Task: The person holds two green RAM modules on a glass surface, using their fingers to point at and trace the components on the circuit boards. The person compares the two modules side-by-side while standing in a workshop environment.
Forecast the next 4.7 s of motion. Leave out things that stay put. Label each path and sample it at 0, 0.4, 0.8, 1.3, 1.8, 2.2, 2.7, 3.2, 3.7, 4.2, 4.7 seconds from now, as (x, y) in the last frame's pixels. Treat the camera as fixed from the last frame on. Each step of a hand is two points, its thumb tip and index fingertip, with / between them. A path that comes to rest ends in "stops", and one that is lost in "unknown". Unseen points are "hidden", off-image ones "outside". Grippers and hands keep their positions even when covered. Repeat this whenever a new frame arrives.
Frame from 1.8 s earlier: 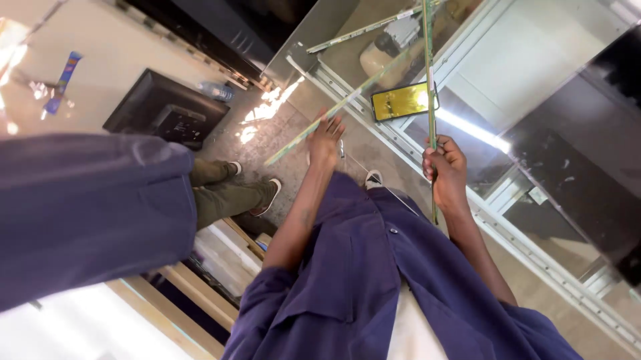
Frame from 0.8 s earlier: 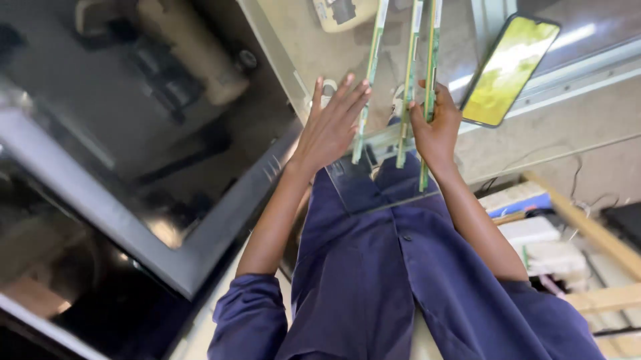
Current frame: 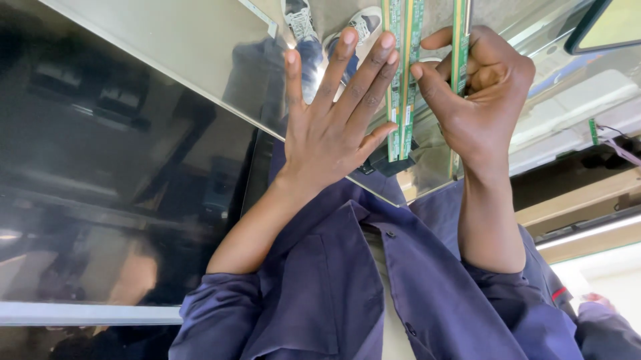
long green circuit board strip: (460, 55) (455, 51) (458, 47) (478, 82) (468, 86) (464, 86) (472, 37) outside outside stops
long green circuit board strip: (411, 75) outside stops
long green circuit board strip: (394, 75) (392, 76) (392, 73) (393, 76) (392, 86) (393, 86) (389, 37) outside outside outside outside
right hand: (413, 56)/(427, 51) (418, 56)/(425, 46) (421, 55)/(425, 43) (429, 112)/(442, 110) (414, 113)/(440, 123) (414, 115)/(440, 124) (416, 113)/(441, 120) (411, 107)/(434, 112) (412, 106)/(434, 113) stops

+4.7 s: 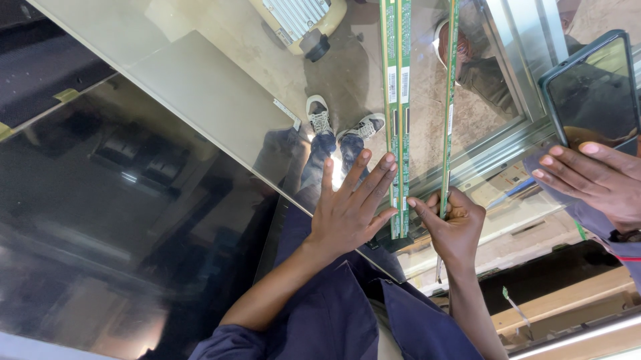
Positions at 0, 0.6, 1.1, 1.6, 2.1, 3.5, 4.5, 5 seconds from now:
long green circuit board strip: (450, 110) (450, 108) (451, 110) (455, 111) (432, 107) (426, 121) (420, 111) (418, 108)
right hand: (409, 197)/(427, 205) (410, 198)/(425, 205) (410, 198)/(427, 205) (421, 196)/(428, 204) (444, 188)/(438, 189) (429, 166)/(435, 170) (419, 157)/(427, 142) (417, 142)/(425, 125)

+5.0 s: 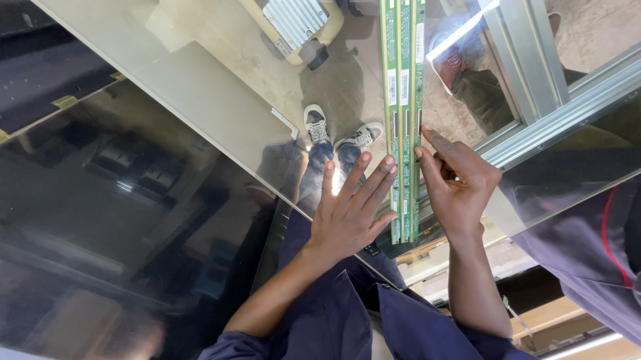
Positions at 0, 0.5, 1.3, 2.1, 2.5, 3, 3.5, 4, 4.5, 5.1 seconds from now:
long green circuit board strip: (418, 112) (417, 110) (417, 110) (417, 110) (417, 116) (417, 180) stops
long green circuit board strip: (393, 110) (393, 110) (393, 110) (392, 110) (393, 114) (393, 148) (397, 170) (396, 179) stops
left hand: (401, 211)/(398, 168) (401, 211)/(397, 169) (401, 211)/(398, 169) (402, 212)/(398, 168) (403, 211)/(399, 168) (402, 211)/(396, 170) (405, 215)/(396, 168) (372, 200)/(385, 186) (369, 198)/(383, 188) (365, 198)/(383, 188)
right hand: (418, 144)/(426, 127) (418, 141)/(424, 123) (417, 141)/(424, 123) (419, 143)/(424, 127) (419, 145)/(427, 127) (457, 155)/(449, 148) (495, 185)/(484, 178) (426, 235)/(416, 226) stops

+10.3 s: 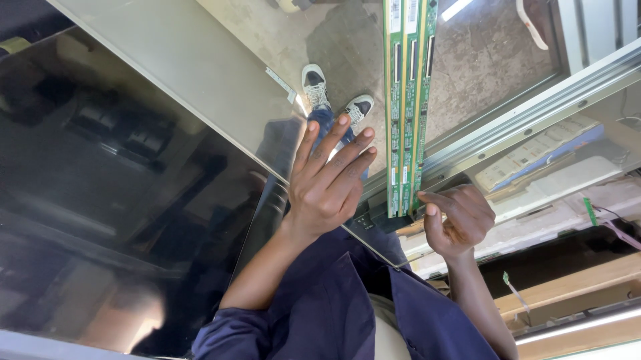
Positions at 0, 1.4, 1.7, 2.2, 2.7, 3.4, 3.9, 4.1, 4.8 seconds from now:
left hand: (354, 161)/(379, 148) (397, 181)/(416, 135) (395, 183)/(414, 135) (396, 180)/(414, 134) (395, 180)/(413, 134) (396, 180)/(413, 133) (395, 179)/(414, 132) (397, 178)/(414, 132) (397, 180)/(404, 129)
right hand: (429, 206)/(417, 198) (429, 195)/(418, 194) stops

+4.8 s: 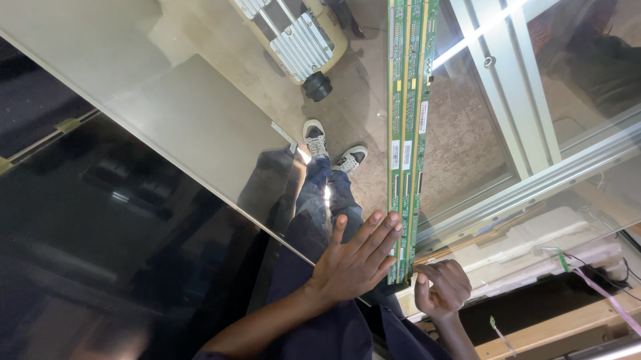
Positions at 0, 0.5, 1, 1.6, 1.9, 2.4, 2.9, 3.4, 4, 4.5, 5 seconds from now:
long green circuit board strip: (421, 132) (421, 132) (421, 132) (421, 132) (421, 132) (421, 132) (421, 132) (421, 132) (416, 215) (417, 210) (419, 209)
left hand: (397, 258)/(402, 224) (394, 256)/(398, 221) (389, 250)/(394, 219) (374, 241)/(400, 234) (381, 238)/(404, 231) (381, 239)/(403, 232) (383, 235)/(402, 231) (380, 234)/(403, 231) (393, 239)/(401, 230) (395, 246)/(398, 227) (397, 247)/(397, 226)
right hand: (423, 271)/(414, 271) (425, 272)/(416, 270) (421, 274)/(414, 266) (427, 277)/(420, 268) (426, 279)/(419, 269) (418, 274)/(417, 271) (421, 275)/(419, 272) (422, 275)/(420, 272) (401, 265)/(411, 261) stops

